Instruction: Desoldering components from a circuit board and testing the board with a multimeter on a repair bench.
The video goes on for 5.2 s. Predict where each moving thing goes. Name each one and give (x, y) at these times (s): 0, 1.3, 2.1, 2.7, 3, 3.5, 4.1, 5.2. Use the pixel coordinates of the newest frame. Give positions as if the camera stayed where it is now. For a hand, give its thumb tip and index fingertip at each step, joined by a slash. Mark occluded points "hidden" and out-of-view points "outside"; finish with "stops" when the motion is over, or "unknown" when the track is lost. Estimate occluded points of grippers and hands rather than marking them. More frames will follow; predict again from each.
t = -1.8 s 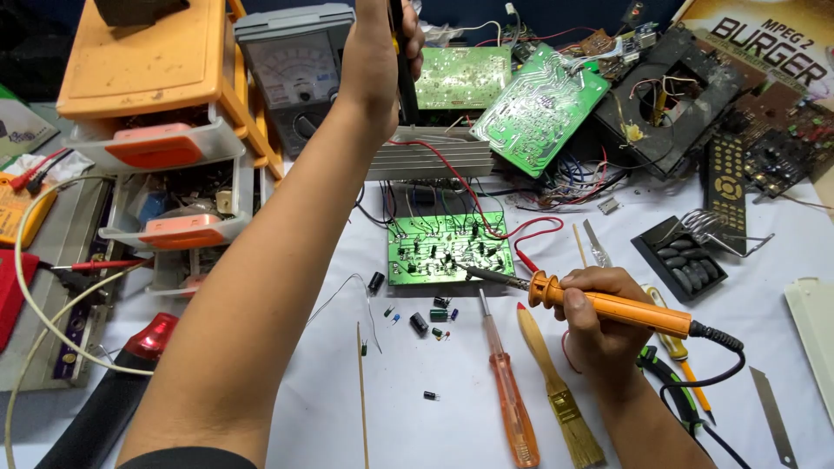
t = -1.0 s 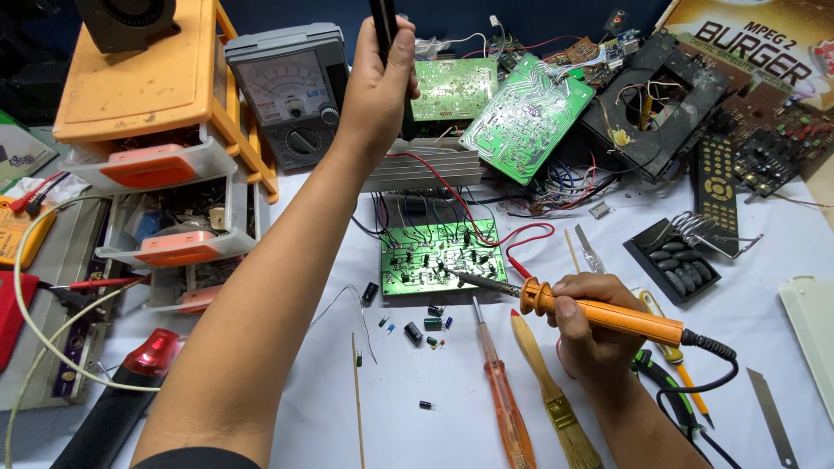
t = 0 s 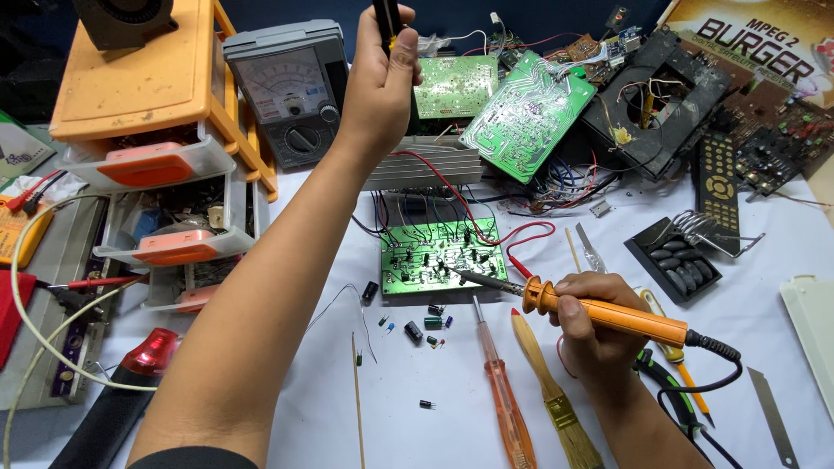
orange soldering iron: (589, 310) (591, 273) (611, 274) (644, 287) (629, 299) (614, 308) (583, 308) (577, 306)
black and yellow desoldering pump: (395, 47) (260, 166) (382, 127) (372, 142) (368, 142) (380, 148) (394, 157) (400, 162)
left hand: (411, 34)/(414, 19) (262, 172)/(278, 162) (391, 135)/(406, 129) (377, 147)/(386, 144) (374, 146)/(383, 145) (385, 153)/(394, 152) (401, 163)/(409, 162) (410, 167)/(415, 165)
right hand: (570, 297)/(563, 293) (584, 269)/(584, 255) (599, 266)/(604, 258) (629, 275)/(631, 271) (611, 289)/(613, 285) (595, 298)/(596, 291) (562, 295)/(563, 291) (558, 291)/(558, 291)

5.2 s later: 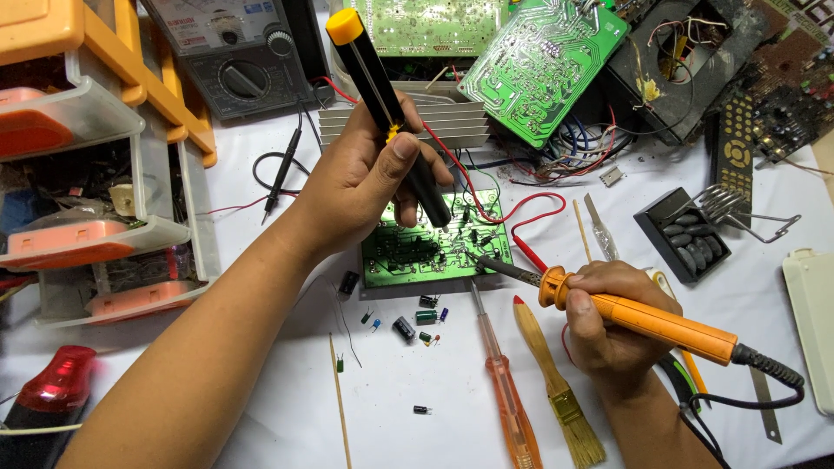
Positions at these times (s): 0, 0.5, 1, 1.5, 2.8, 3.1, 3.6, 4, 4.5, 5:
black and yellow desoldering pump: (395, 129) (412, 140) (412, 138) (408, 135) (434, 160) (438, 166) (418, 141) (274, 14) outside outside
left hand: (411, 138)/(414, 132) (428, 155)/(432, 144) (428, 152)/(431, 146) (425, 145)/(428, 139) (452, 173)/(449, 170) (458, 177)/(452, 174) (436, 157)/(452, 129) outside outside outside

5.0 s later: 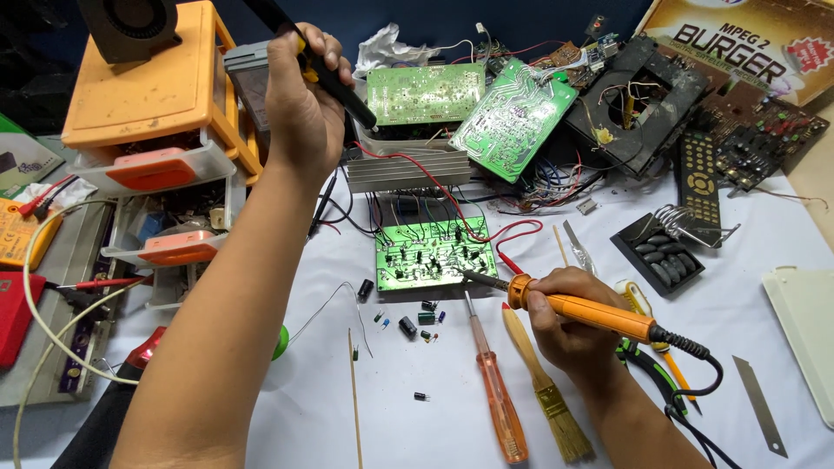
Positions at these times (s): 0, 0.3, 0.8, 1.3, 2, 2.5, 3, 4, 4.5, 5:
orange soldering iron: (563, 305) (557, 305) (558, 307) (559, 307) (560, 309) (559, 311) (560, 309) (541, 308) stops
black and yellow desoldering pump: (310, 59) (336, 64) (348, 71) (357, 70) (381, 59) (362, 76) (366, 69) (351, 188) (346, 186) (312, 171)
left hand: (291, 36)/(317, 52) (352, 50)/(354, 45) (287, 23)/(358, 61) (348, 37)/(366, 44) (393, 55)/(384, 7) (316, 23)/(373, 73) (354, 40)/(377, 46) (364, 197)/(373, 190) (357, 193)/(366, 186) (322, 168)/(336, 168)

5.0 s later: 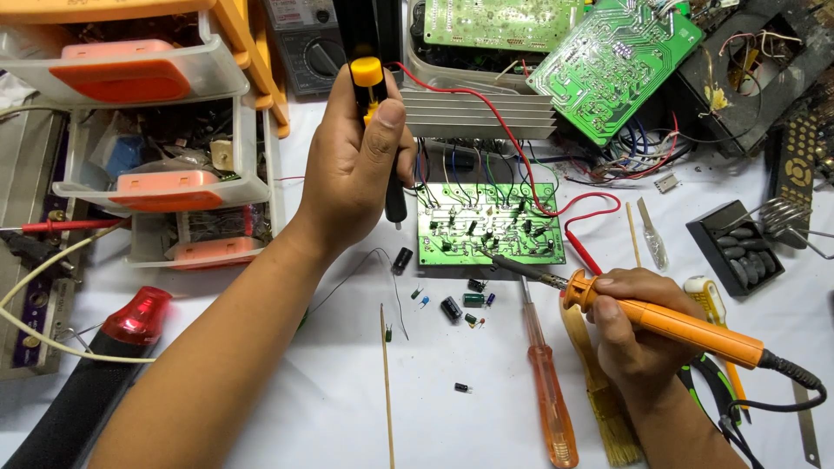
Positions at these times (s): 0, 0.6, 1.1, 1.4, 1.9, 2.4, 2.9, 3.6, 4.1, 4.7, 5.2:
orange soldering iron: (625, 310) (571, 314) (563, 311) (563, 311) (563, 312) (557, 307) (554, 311) (550, 317) (548, 317) stops
black and yellow desoldering pump: (374, 107) (406, 125) (395, 115) (394, 113) (393, 113) (394, 114) (396, 115) (408, 125) stops
left hand: (395, 105)/(404, 106) (434, 132)/(432, 134) (423, 117)/(419, 121) (421, 116)/(418, 121) (419, 114)/(418, 120) (419, 114)/(419, 121) (422, 116)/(421, 122) (431, 130)/(433, 124) stops
right hand: (609, 295)/(607, 288) (547, 307)/(550, 292) (541, 303)/(544, 291) (541, 303)/(544, 291) (543, 301)/(546, 289) (535, 298)/(537, 286) (532, 302)/(535, 287) (529, 307)/(534, 294) (526, 308)/(530, 295) stops

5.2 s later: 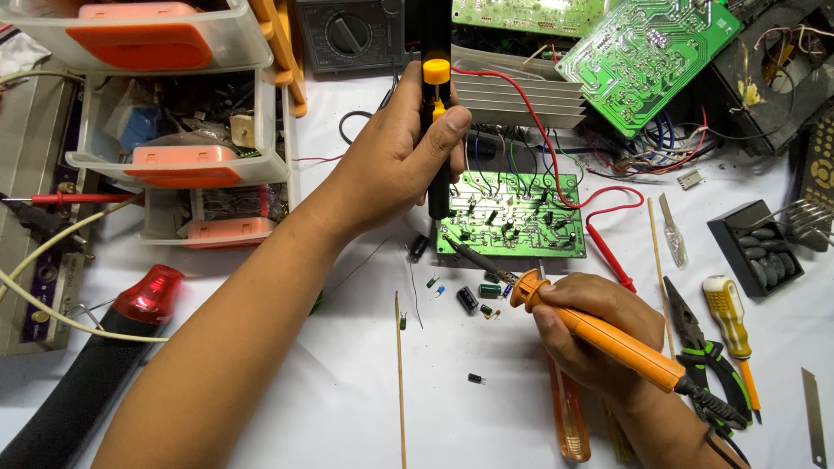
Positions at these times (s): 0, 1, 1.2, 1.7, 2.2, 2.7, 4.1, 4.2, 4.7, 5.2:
orange soldering iron: (566, 318) (565, 320) (563, 321) (564, 324) (562, 322) (560, 325) (557, 331) (556, 331) (551, 335) (552, 336)
right hand: (544, 307)/(549, 294) (540, 308)/(547, 297) (537, 312)/(543, 298) (537, 312)/(542, 301) (535, 308)/(541, 299) (535, 310)/(542, 301) (531, 315)/(540, 306) (531, 318)/(539, 309) stops

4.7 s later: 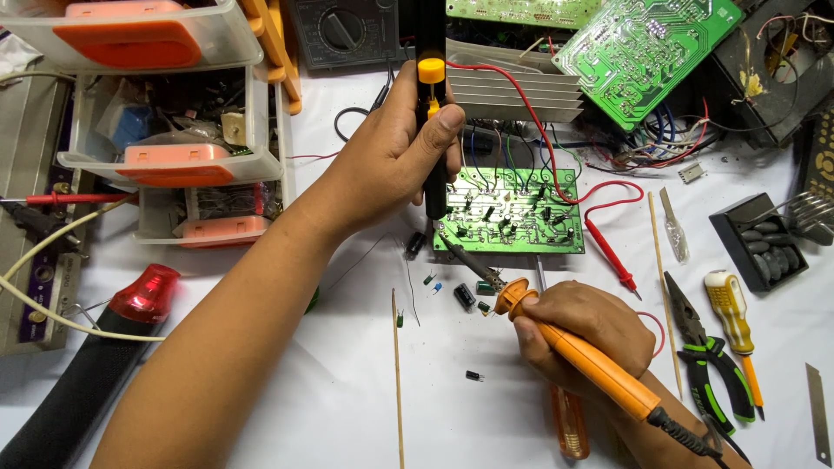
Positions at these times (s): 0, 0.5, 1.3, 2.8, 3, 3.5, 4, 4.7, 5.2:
orange soldering iron: (547, 332) (548, 333) (550, 333) (612, 373) (610, 371) (618, 315) (625, 309) (768, 257) (763, 262)
black and yellow desoldering pump: (433, 106) (435, 108) (445, 118) outside outside (420, 17) (373, 82) stops
left hand: (462, 111)/(454, 103) (464, 116)/(461, 99) (471, 127)/(465, 122) outside outside (455, 19)/outside (390, 91)/(395, 75) (384, 95)/(386, 80) (383, 96)/(385, 79)
right hand: (522, 316)/(530, 307) (522, 319)/(530, 309) (523, 318)/(531, 308) (577, 358)/(588, 350) (579, 357)/(584, 348) (591, 299)/(595, 287) (606, 296)/(610, 283) (778, 246)/(765, 244) (769, 251)/(752, 250)

